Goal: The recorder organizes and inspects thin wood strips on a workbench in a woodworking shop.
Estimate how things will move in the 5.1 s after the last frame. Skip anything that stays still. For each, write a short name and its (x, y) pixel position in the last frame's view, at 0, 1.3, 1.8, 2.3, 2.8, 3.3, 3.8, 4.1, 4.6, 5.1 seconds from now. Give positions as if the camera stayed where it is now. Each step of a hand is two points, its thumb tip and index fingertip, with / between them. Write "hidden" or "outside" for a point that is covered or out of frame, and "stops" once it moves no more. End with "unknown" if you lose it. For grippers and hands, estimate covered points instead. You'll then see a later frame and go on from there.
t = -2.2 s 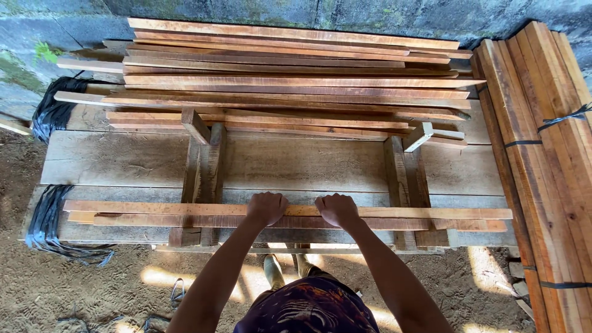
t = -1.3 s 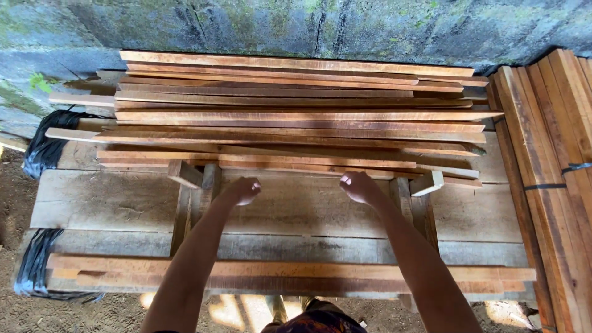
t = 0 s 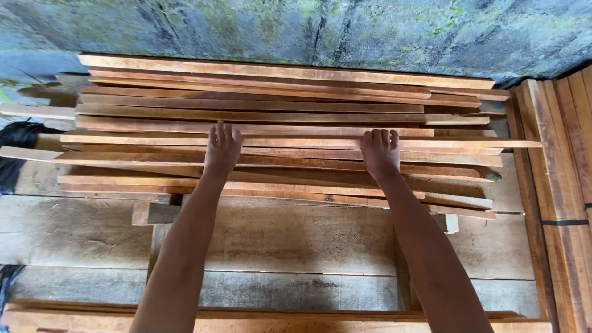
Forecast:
long wood strip with pointed end: (301, 142) (302, 269) (301, 291) (296, 305) (297, 299) (295, 298) (292, 304) (296, 306) (294, 301) (295, 301)
left hand: (234, 138)/(232, 135) (247, 294)/(237, 275) (248, 299)/(239, 294) (242, 323)/(224, 319) (246, 318)/(223, 315) (235, 308)/(231, 295) (246, 320)/(233, 319) (286, 324)/(262, 320) (243, 320)/(224, 319) (302, 325)/(280, 320)
right hand: (365, 149)/(369, 138) (396, 285)/(397, 271) (372, 309)/(376, 303) (365, 319)/(370, 317) (359, 314)/(372, 312) (365, 315)/(366, 300) (355, 320)/(366, 315) (326, 323)/(342, 323) (370, 316)/(382, 317) (336, 312)/(347, 312)

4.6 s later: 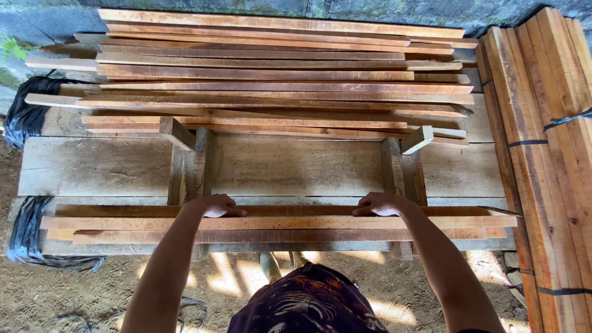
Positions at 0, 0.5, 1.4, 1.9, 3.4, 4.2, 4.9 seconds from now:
left hand: (244, 216)/(227, 221) (295, 216)/(275, 218) (248, 210)/(239, 209) (289, 214)/(266, 216) (215, 202)/(212, 200) (216, 205)/(216, 201) (225, 202)/(217, 200)
right hand: (354, 215)/(365, 218) (324, 215)/(335, 219) (327, 207)/(332, 206) (316, 213)/(323, 218) (375, 210)/(378, 203) (389, 211)/(389, 207) (382, 204)/(386, 203)

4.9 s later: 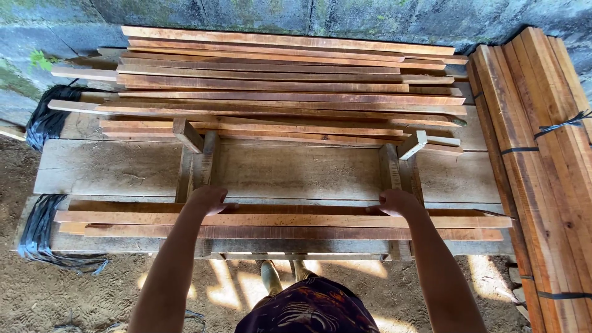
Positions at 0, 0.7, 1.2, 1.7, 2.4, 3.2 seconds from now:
left hand: (227, 207)/(220, 205) (235, 200)/(220, 202) (238, 188)/(227, 188) (244, 133)/(237, 134) (247, 108)/(242, 90) (248, 107)/(244, 97)
right hand: (379, 210)/(383, 209) (369, 210)/(378, 211) (353, 186)/(367, 190) (351, 130)/(357, 129) (346, 101)/(345, 84) (336, 104)/(344, 95)

